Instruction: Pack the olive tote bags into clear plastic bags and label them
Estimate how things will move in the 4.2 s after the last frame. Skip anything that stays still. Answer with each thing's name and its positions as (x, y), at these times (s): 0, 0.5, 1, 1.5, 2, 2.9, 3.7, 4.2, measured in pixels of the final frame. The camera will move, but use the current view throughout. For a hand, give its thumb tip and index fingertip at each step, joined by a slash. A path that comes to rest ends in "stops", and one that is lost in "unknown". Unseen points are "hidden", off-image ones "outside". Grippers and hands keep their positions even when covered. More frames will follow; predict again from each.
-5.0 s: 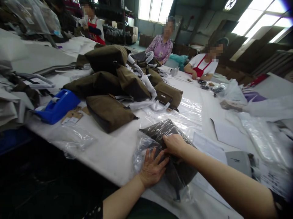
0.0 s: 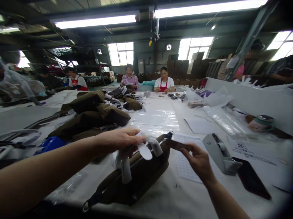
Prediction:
olive tote bag with wrapped handles and tag: (135, 173) (156, 215) (152, 159) (150, 168) stops
clear plastic bag: (156, 122) (156, 122) (156, 122) (156, 122) (156, 122) (146, 115) (142, 115) (141, 113)
left hand: (147, 140)/(144, 146) (126, 185)/(129, 165) (128, 170)/(125, 150) (130, 165)/(128, 154) (145, 162)/(144, 149) (138, 139)/(137, 141) (133, 142)/(130, 140) (127, 137)/(125, 138)
right hand: (180, 147)/(181, 144) (172, 193)/(175, 175) (166, 159)/(173, 144) (163, 160)/(172, 147) (151, 160)/(151, 148) (164, 141)/(164, 143) (170, 141)/(170, 143) (167, 138)/(172, 141)

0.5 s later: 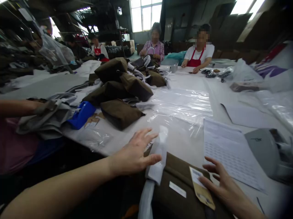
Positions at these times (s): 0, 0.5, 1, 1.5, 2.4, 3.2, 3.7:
olive tote bag with wrapped handles and tag: (181, 189) (181, 139) (175, 146) (173, 145) stops
left hand: (161, 158)/(159, 139) (157, 143)/(153, 123) (155, 138)/(155, 127) (170, 139)/(170, 126) (161, 115)/(161, 117) (157, 117)/(154, 115) (152, 111)/(150, 111)
right hand: (201, 176)/(204, 160) (201, 143)/(212, 129) (192, 143)/(207, 132) (176, 139)/(178, 128) (193, 123)/(191, 125) (203, 124)/(202, 126) (201, 120)/(207, 125)

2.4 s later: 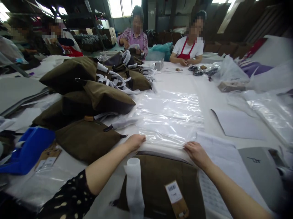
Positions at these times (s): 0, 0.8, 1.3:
left hand: (146, 139)/(145, 142) (139, 148)/(134, 145) (131, 141)/(127, 143)
right hand: (184, 147)/(183, 148) (198, 154)/(196, 157) (195, 152)/(203, 157)

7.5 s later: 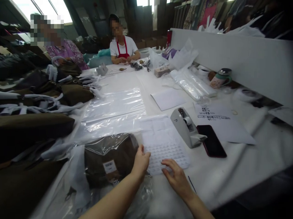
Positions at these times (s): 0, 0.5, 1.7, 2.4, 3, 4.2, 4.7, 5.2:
olive tote bag with wrapped handles and tag: (108, 161) (108, 161) (108, 161) (115, 162) (116, 160) (118, 163) (109, 171) (96, 162)
clear plastic bag: (105, 173) (105, 173) (105, 173) (109, 175) (110, 169) (113, 175) (101, 182) (88, 181)
small white label sticker: hidden hidden (154, 143) (63, 154) (66, 153) (72, 157) (53, 163) hidden
right hand: (163, 167)/(161, 162) (158, 149)/(156, 146) (155, 143)/(157, 144) (59, 155)/(70, 153) (67, 153)/(70, 151) (76, 157)/(79, 156) (47, 178)/(53, 157) outside

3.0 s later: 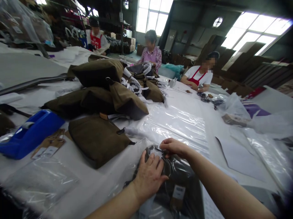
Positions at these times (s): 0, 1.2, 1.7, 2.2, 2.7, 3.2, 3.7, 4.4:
olive tote bag with wrapped handles and tag: (173, 181) (172, 185) (168, 188) (169, 173) (168, 190) (162, 218) (168, 202) (166, 160)
clear plastic bag: (170, 189) (169, 196) (166, 198) (163, 189) (176, 188) (170, 211) (178, 192) (165, 183)
small white label sticker: (158, 148) (154, 152) (158, 153) hidden hidden hidden hidden hidden
left hand: (169, 178)/(164, 161) (163, 180)/(158, 164) (128, 199)/(121, 180) outside/(98, 204) (143, 197)/(145, 154) outside/(78, 211) (132, 130)/(137, 139) outside/(129, 214)
right hand: (160, 148)/(162, 149) (158, 155)/(160, 156) (152, 164)/(155, 146) outside/(127, 218) unknown

